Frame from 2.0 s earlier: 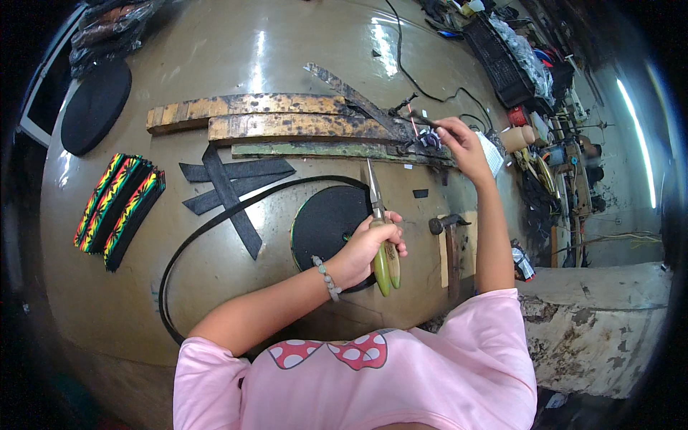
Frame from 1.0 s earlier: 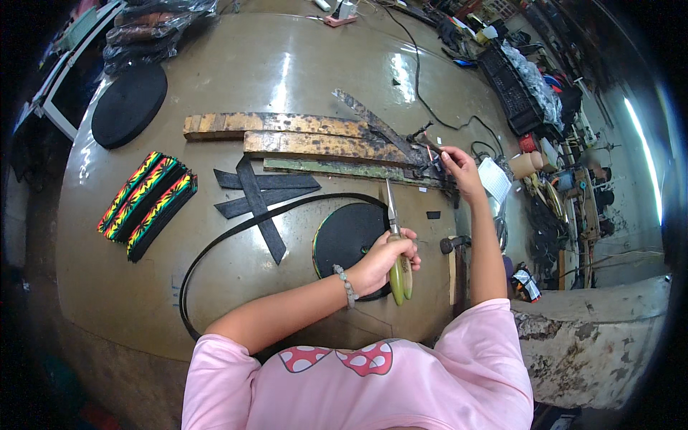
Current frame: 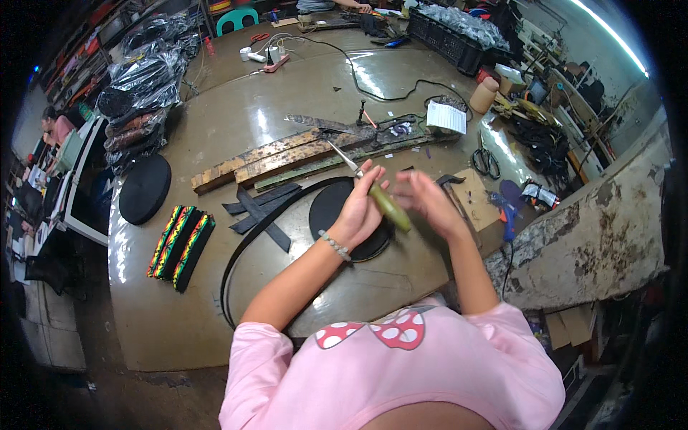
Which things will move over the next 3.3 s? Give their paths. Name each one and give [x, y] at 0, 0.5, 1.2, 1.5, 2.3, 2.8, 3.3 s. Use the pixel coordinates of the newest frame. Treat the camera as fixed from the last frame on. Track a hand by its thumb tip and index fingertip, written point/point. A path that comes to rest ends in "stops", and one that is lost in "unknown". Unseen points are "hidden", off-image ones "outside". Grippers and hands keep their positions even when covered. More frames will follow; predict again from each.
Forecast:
green-handled long-nose pliers: [376, 193] [509, 163] [482, 146] stops
left hand: [373, 171]/[372, 162] [449, 262]/[466, 213] outside [240, 310]/[226, 304] [355, 267]/[359, 251] [252, 180]/[255, 184] [318, 129]/[311, 144]
right hand: [414, 180]/[399, 181] [475, 150]/[478, 155] [390, 132]/[384, 125] [397, 123]/[393, 118] [362, 259]/[342, 227] [431, 196]/[440, 201] [379, 146]/[381, 157]

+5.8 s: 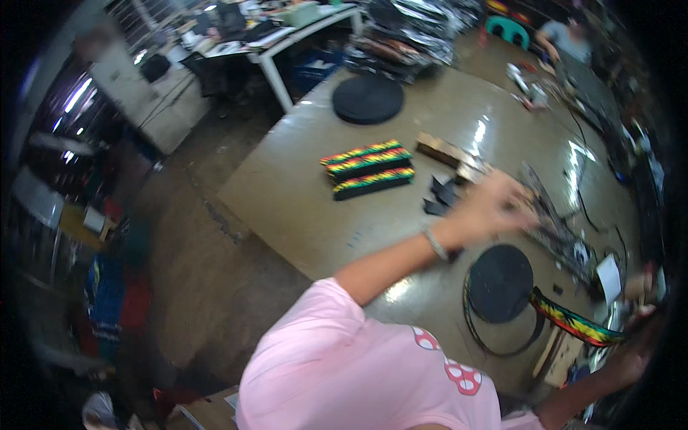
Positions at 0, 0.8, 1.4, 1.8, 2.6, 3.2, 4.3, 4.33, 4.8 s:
black angle-cut webbing strip: hidden hidden hidden hidden hidden hidden [533, 198] [533, 199] [541, 211]
left hand: [524, 223]/[512, 199] [565, 117]/[562, 125] [538, 186]/[517, 183] stops

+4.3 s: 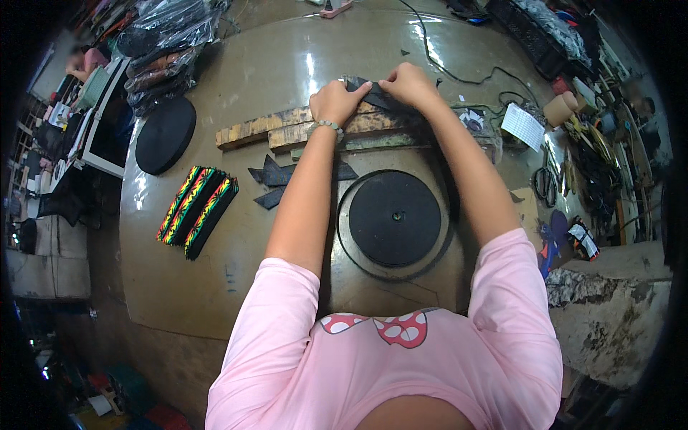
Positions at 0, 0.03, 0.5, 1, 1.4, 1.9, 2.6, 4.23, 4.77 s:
black angle-cut webbing strip: [376, 101] [378, 101] [396, 107] [396, 107] [396, 108] [384, 131] [364, 137] [344, 148] [349, 141]
black angle-cut webbing strip: hidden hidden hidden hidden [406, 98] [394, 117] [398, 113] [381, 124] [377, 130]
black angle-cut webbing strip: hidden hidden hidden hidden hidden hidden hidden [382, 104] [399, 113]
right hand: [382, 84]/[390, 85] [389, 83]/[399, 84] [459, 109]/[465, 122] [455, 118]/[467, 136] [456, 119]/[465, 136] [393, 74]/[399, 78] [439, 89]/[452, 92] [389, 77]/[394, 81] [400, 98]/[409, 94]

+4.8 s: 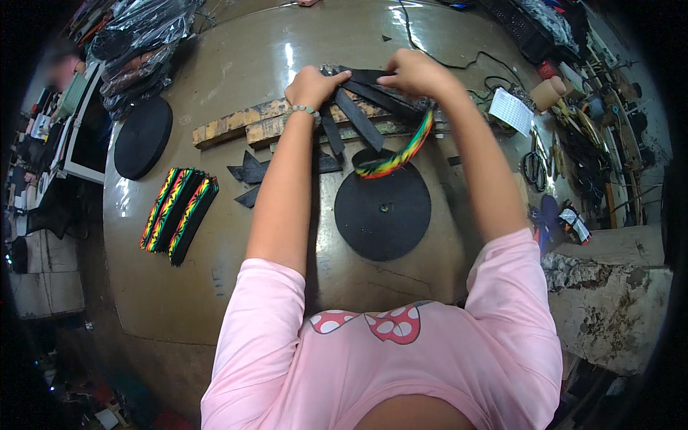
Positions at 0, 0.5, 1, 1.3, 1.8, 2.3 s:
roll of black webbing with colorful patterned side: [383, 209] [382, 209] [378, 211] [364, 207] [376, 207] [406, 216]
black angle-cut webbing strip: [331, 131] [325, 135] [322, 140] [309, 139] [300, 141] [310, 171]
black angle-cut webbing strip: [359, 118] [364, 116] [364, 120] [353, 118] [333, 124] [338, 121]
black angle-cut webbing strip: [382, 100] [380, 98] [381, 103] [369, 102] [350, 107] [352, 102]
black angle-cut webbing strip: hidden [391, 84] [391, 87] [385, 85] [361, 96] [370, 87]
left hand: [350, 78]/[321, 87] [348, 79]/[319, 88] [347, 78]/[320, 83] [341, 75]/[312, 86] [319, 77]/[304, 87] [410, 171]/[413, 147]
right hand: [382, 85]/[392, 81] [447, 102]/[456, 115] [439, 110]/[448, 123] [428, 110]/[436, 123] [476, 117]/[468, 116] [448, 143]/[427, 132]

